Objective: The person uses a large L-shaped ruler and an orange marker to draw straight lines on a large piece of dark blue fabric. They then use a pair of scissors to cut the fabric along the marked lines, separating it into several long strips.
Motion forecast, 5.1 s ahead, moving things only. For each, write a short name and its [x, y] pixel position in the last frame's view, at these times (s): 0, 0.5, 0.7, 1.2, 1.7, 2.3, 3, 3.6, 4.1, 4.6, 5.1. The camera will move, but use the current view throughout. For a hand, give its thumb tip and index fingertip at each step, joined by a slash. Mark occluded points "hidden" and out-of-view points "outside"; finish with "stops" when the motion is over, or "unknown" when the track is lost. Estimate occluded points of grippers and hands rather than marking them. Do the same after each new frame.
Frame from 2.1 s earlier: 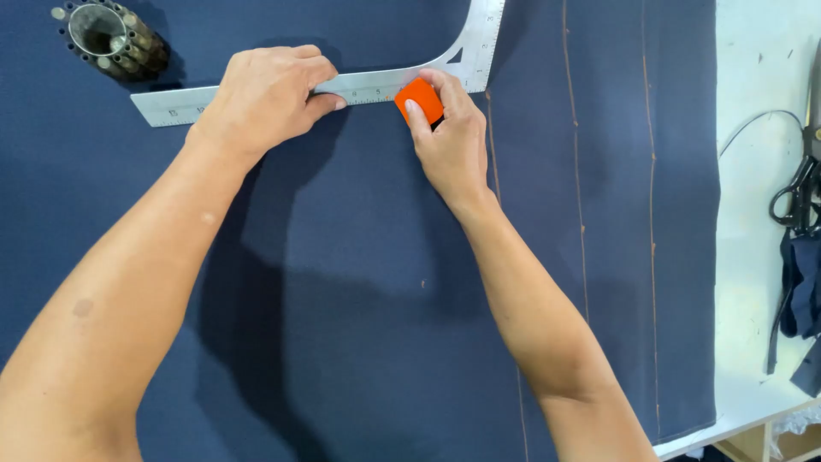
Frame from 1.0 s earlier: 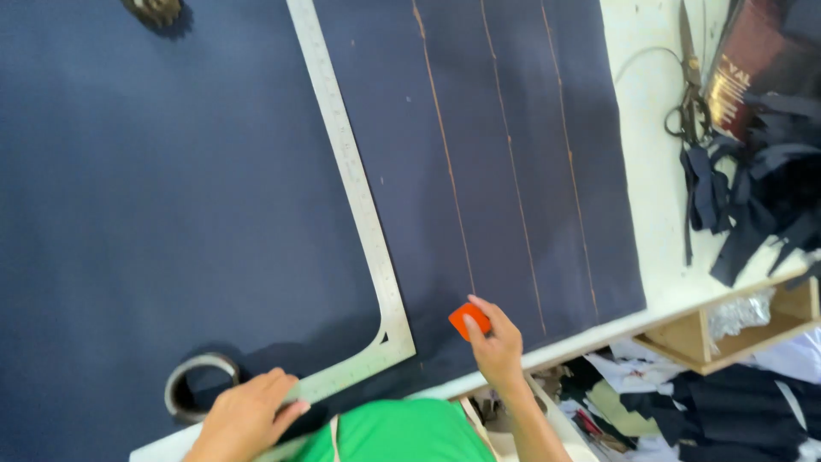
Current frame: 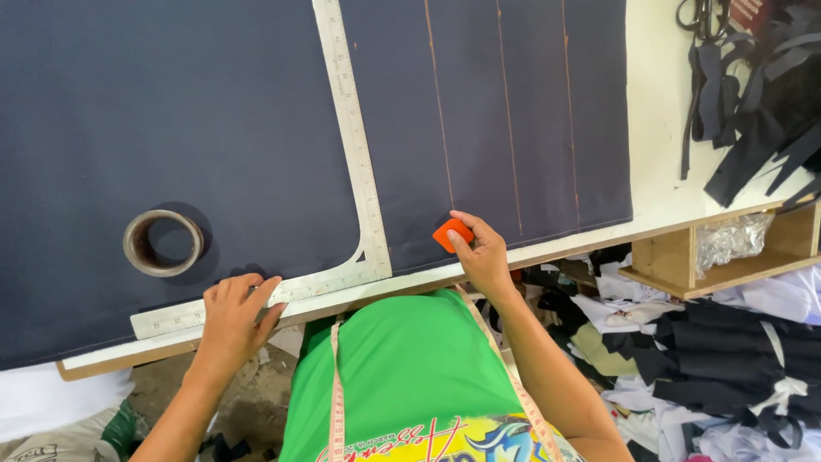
L-shaped metal ruler: [359, 160] [361, 154] [363, 158] [364, 160] [362, 162] [361, 159] [360, 148] [361, 145] [361, 145] [360, 133] [358, 120]
orange tailor's chalk: [453, 235] [445, 234] [447, 235] [442, 236] [442, 238] [442, 236] [424, 218] [405, 189] [401, 189] [379, 79] outside
left hand: [282, 305]/[277, 281] [285, 301]/[281, 280] [284, 302]/[281, 281] [285, 301]/[281, 282] [285, 302]/[280, 282] [292, 301]/[282, 271] [367, 177]/[353, 99] [368, 178]/[355, 104] stops
right hand: [451, 233]/[453, 212] [444, 232]/[444, 212] [444, 233]/[444, 212] [441, 233]/[441, 214] [440, 234]/[440, 215] [440, 233]/[440, 214] [422, 215]/[422, 196] [402, 197]/[405, 166] [397, 198]/[399, 170] [374, 84]/[373, 54] outside

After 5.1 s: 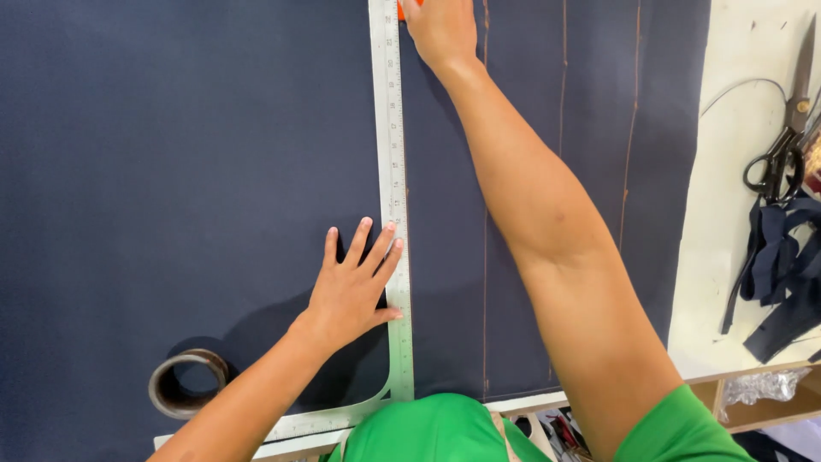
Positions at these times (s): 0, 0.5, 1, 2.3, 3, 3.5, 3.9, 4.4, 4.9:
L-shaped metal ruler: [396, 250] [395, 270] [400, 277] [389, 159] [392, 142] [384, 141] [390, 135] [391, 129] [390, 117]
orange tailor's chalk: [405, 8] [424, 227] [443, 415] [466, 337] [451, 189] [428, 97] [425, 91] outside [473, 169]
left hand: [399, 314]/[400, 242] [395, 315]/[399, 240] [401, 308]/[401, 234] [323, 341]/[323, 320] [358, 228]/[363, 169] [393, 135]/[387, 45] [397, 125]/[382, 22] stops
right hand: outside/[425, 4] [410, 229]/[428, 219] [436, 410]/[442, 397] [465, 329]/[462, 318] [453, 196]/[460, 161] [431, 99]/[437, 65] [427, 92]/[429, 65] outside outside

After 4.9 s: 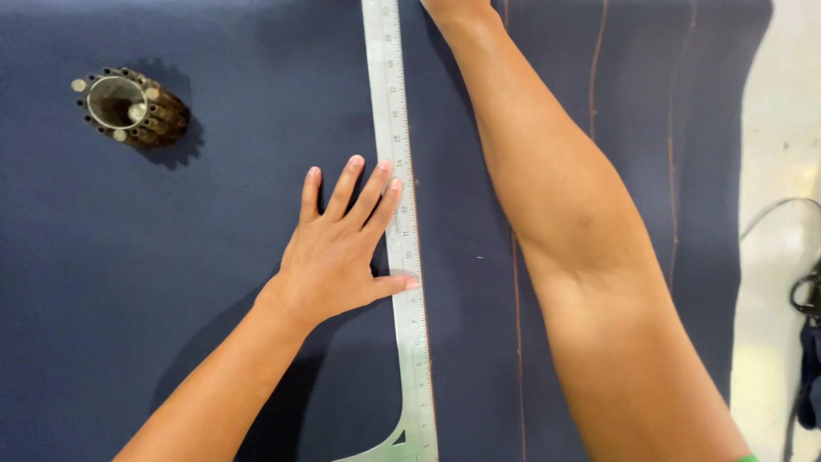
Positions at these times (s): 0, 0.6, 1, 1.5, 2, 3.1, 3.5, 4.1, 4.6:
L-shaped metal ruler: [407, 282] [397, 303] [386, 274] [387, 292] [304, 444] outside outside outside outside
orange tailor's chalk: [498, 318] outside outside outside outside outside outside outside outside
left hand: [414, 285]/[397, 184] [402, 282]/[389, 213] outside/[266, 432] outside/[258, 432] outside outside outside outside outside
right hand: [441, 0]/outside outside/[560, 441] outside outside outside outside outside outside outside

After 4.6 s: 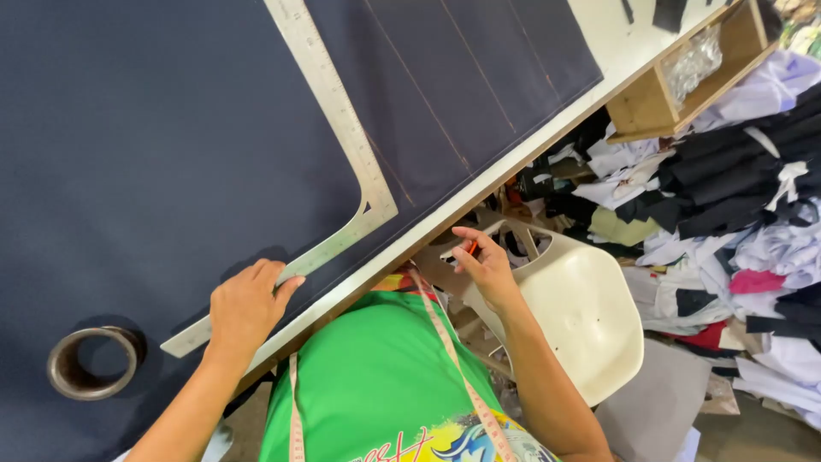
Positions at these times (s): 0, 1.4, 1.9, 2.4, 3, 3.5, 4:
L-shaped metal ruler: [339, 113] [371, 117] stops
orange tailor's chalk: [471, 248] [369, 241] [368, 241] [369, 237] stops
left hand: [299, 278]/[277, 273] [311, 267]/[298, 264] stops
right hand: [455, 249]/[455, 230] [364, 247]/[366, 221] [362, 246]/[364, 219] [362, 244]/[362, 219] [364, 244]/[364, 219] [361, 243]/[362, 219] [361, 243]/[360, 230]

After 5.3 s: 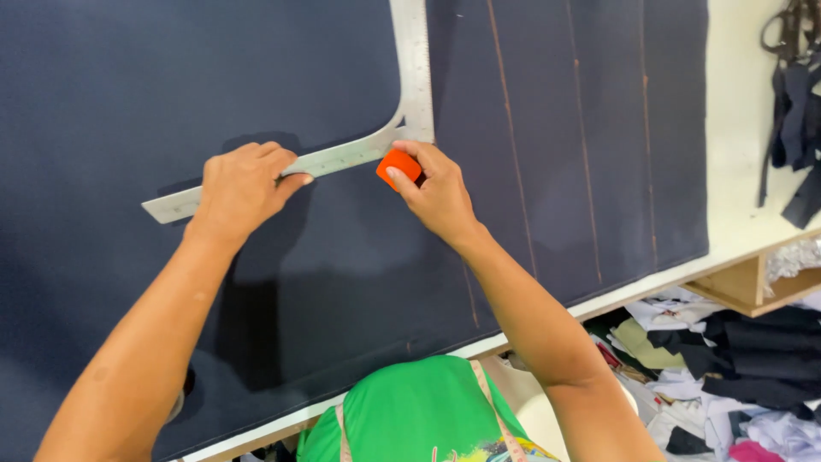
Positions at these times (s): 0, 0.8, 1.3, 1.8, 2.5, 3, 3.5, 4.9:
L-shaped metal ruler: [413, 58] [423, 51] outside outside outside outside [362, 164] [369, 247]
orange tailor's chalk: [399, 168] [382, 174] [414, 128] [391, 35] outside [400, 31] [455, 290] [477, 313]
left hand: [307, 175]/[289, 166] [310, 178]/[291, 171] [251, 25]/[222, 17] outside outside [247, 14]/outside [286, 360]/[270, 346] [308, 387]/[291, 357]
right hand: [389, 171]/[394, 147] [375, 163]/[376, 153] [411, 116]/[408, 106] [386, 29]/[387, 5] outside [395, 17]/[394, 1] [453, 282]/[449, 267] [475, 310]/[478, 289]

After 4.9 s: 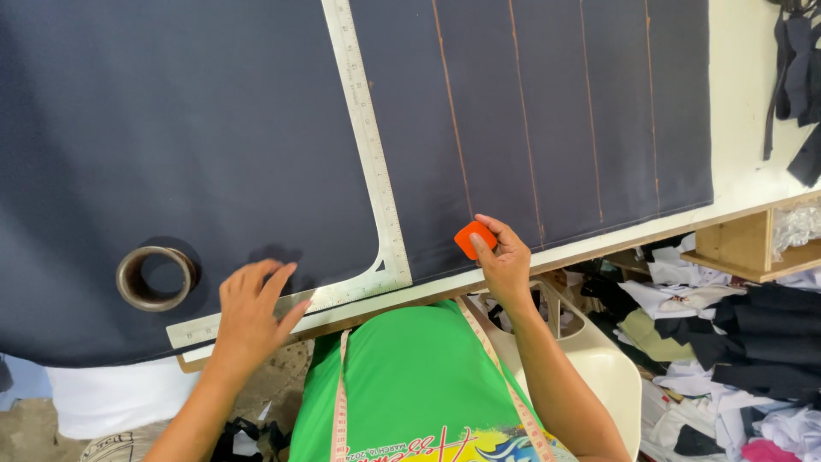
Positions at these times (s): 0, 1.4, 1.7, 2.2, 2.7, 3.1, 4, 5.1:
L-shaped metal ruler: [375, 167] [372, 166] [371, 161] [374, 163] [371, 149] [368, 148] [373, 166] [356, 105]
orange tailor's chalk: [476, 239] [421, 174] [408, 166] [391, 116] outside outside [434, 291] [438, 243]
left hand: [308, 299]/[293, 265] [371, 185]/[359, 106] [373, 188]/[361, 112] [371, 190]/[363, 115] [376, 193]/[364, 116] [375, 192]/[362, 115] [371, 187]/[361, 113] [311, 271]/[306, 247]
right hand: [473, 235]/[478, 216] [424, 179]/[422, 157] [410, 172]/[414, 143] [388, 120]/[388, 94] outside outside [426, 281]/[425, 275] [438, 234]/[433, 226]

